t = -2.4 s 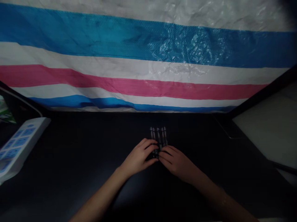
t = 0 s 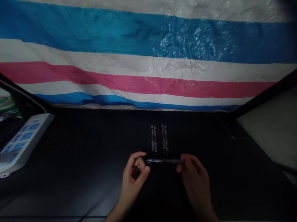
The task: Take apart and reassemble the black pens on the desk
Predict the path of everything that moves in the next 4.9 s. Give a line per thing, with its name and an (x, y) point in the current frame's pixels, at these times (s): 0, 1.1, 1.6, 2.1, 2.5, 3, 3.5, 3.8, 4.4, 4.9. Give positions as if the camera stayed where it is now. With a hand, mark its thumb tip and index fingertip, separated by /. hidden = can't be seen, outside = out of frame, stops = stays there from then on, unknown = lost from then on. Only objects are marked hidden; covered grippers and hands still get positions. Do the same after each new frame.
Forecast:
black pen with clear barrel: (165, 161) (156, 169) (157, 171) (155, 168) (154, 167) (154, 165) (154, 165) (154, 165) (151, 164) (152, 162)
left hand: (149, 164)/(146, 155) (148, 166)/(150, 167) (148, 168)/(150, 168) (144, 163)/(151, 166) (142, 164)/(150, 163) (140, 161)/(148, 161) (141, 161)/(148, 161) (141, 161)/(148, 161) (136, 159)/(143, 159) (135, 157)/(143, 158)
right hand: (185, 158)/(183, 160) (175, 167)/(169, 168) (176, 171)/(171, 169) (172, 170)/(168, 169) (177, 168)/(172, 173) (177, 166)/(173, 169) (176, 166)/(172, 174) (175, 168)/(171, 173) (178, 169)/(178, 168) (188, 167)/(188, 167)

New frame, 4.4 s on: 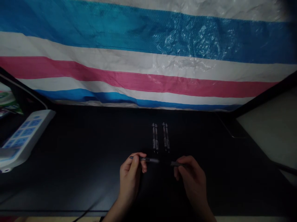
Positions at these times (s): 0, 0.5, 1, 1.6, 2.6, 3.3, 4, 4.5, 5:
black pen with clear barrel: (153, 160) (154, 159) (156, 163) (153, 161) (154, 163) (156, 160) (154, 148) stops
left hand: (138, 155)/(145, 156) (137, 154)/(144, 155) (144, 158)/(150, 158) (140, 155)/(147, 156) (141, 156)/(148, 157) (149, 156)/(152, 156) (155, 134)/(151, 125) (154, 134)/(149, 125) (154, 134)/(149, 126)
right hand: (179, 165)/(179, 165) (189, 164)/(189, 163) (176, 166)/(172, 173) (174, 167)/(171, 164) (171, 168)/(168, 178) (170, 163)/(166, 168) (162, 164)/(158, 168) stops

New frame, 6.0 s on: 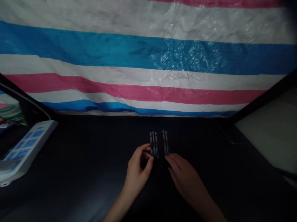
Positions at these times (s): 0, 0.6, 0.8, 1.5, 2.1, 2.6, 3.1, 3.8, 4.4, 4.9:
black pen with clear barrel: (164, 144) (164, 143) (166, 145) (181, 169) (165, 172) (161, 174) (158, 173) (157, 172) (156, 172) (155, 170)
left hand: (151, 157)/(151, 146) (154, 175)/(159, 169) (153, 175)/(158, 168) (149, 174)/(149, 182) (152, 174)/(152, 169) (150, 173)/(149, 175) (146, 169)/(146, 171) (144, 169)/(145, 171) (144, 168)/(144, 170) (140, 166)/(140, 170)
right hand: (172, 166)/(164, 158) (164, 157)/(161, 159) (166, 160)/(163, 162) (189, 172)/(189, 170) (181, 168)/(177, 168) (177, 172)/(172, 175) (176, 173)/(173, 180) (179, 173)/(176, 179) (177, 173)/(175, 176) (190, 174)/(191, 174)

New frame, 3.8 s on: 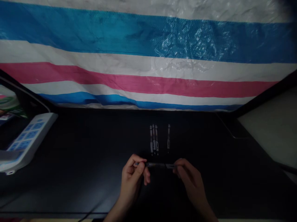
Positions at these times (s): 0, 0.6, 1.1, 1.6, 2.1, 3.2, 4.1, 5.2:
black pen with clear barrel: (156, 165) (155, 164) (153, 163) (156, 163) (157, 165) (154, 168) (140, 141) (144, 142)
left hand: (143, 162)/(144, 163) (143, 161)/(143, 162) (139, 159)/(139, 162) (142, 159)/(142, 162) (144, 161)/(145, 163) (139, 159)/(141, 161) (139, 132)/(131, 115) (144, 130)/(139, 123)
right hand: (178, 165)/(175, 171) (176, 166)/(173, 169) (190, 167)/(190, 166) (185, 166)/(184, 166) (177, 167)/(173, 167) (171, 172)/(176, 190) (164, 157)/(162, 168) (163, 156)/(166, 167)

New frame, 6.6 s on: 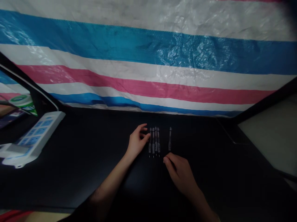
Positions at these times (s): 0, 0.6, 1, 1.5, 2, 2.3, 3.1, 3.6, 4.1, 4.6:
black pen with clear barrel: (170, 141) (170, 141) (175, 147) (173, 173) (161, 173) (159, 173) (157, 173) (156, 171) stops
left hand: (150, 134)/(147, 125) (148, 153)/(148, 144) (147, 167)/(149, 160) (157, 187)/(155, 164) (149, 173)/(148, 171) (147, 171)/(149, 169) (144, 171)/(146, 169) (142, 170)/(144, 167) (143, 169)/(144, 167) (141, 168)/(143, 165)
right hand: (165, 158)/(167, 168) (176, 154)/(166, 150) (175, 157)/(168, 156) (192, 169)/(197, 175) (177, 169)/(172, 178) (175, 172)/(172, 178) (176, 174)/(173, 182) (179, 174)/(177, 184) (178, 175)/(174, 176) (186, 174)/(185, 174)

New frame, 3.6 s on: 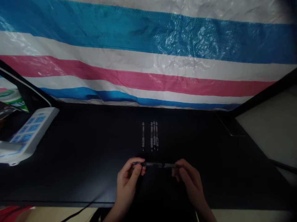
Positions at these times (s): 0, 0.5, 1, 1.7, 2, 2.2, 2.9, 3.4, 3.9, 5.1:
black pen with clear barrel: (155, 165) (155, 164) (155, 164) (155, 163) (155, 165) (155, 166) (154, 165) (153, 167) (153, 170) (139, 146)
left hand: (140, 163)/(142, 161) (141, 163)/(143, 161) (139, 162)/(141, 159) (139, 161)/(142, 159) (141, 162)/(143, 161) (142, 163)/(144, 162) (141, 162)/(143, 161) (140, 161)/(142, 160) (140, 163)/(143, 162) (135, 136)/(130, 128)
right hand: (177, 166)/(175, 176) (176, 167)/(173, 168) (184, 166)/(183, 166) (188, 167)/(188, 167) (175, 170)/(173, 166) (176, 168)/(173, 178) (175, 169)/(173, 165) (172, 172)/(168, 172) (170, 177)/(167, 179) (162, 168)/(154, 165)

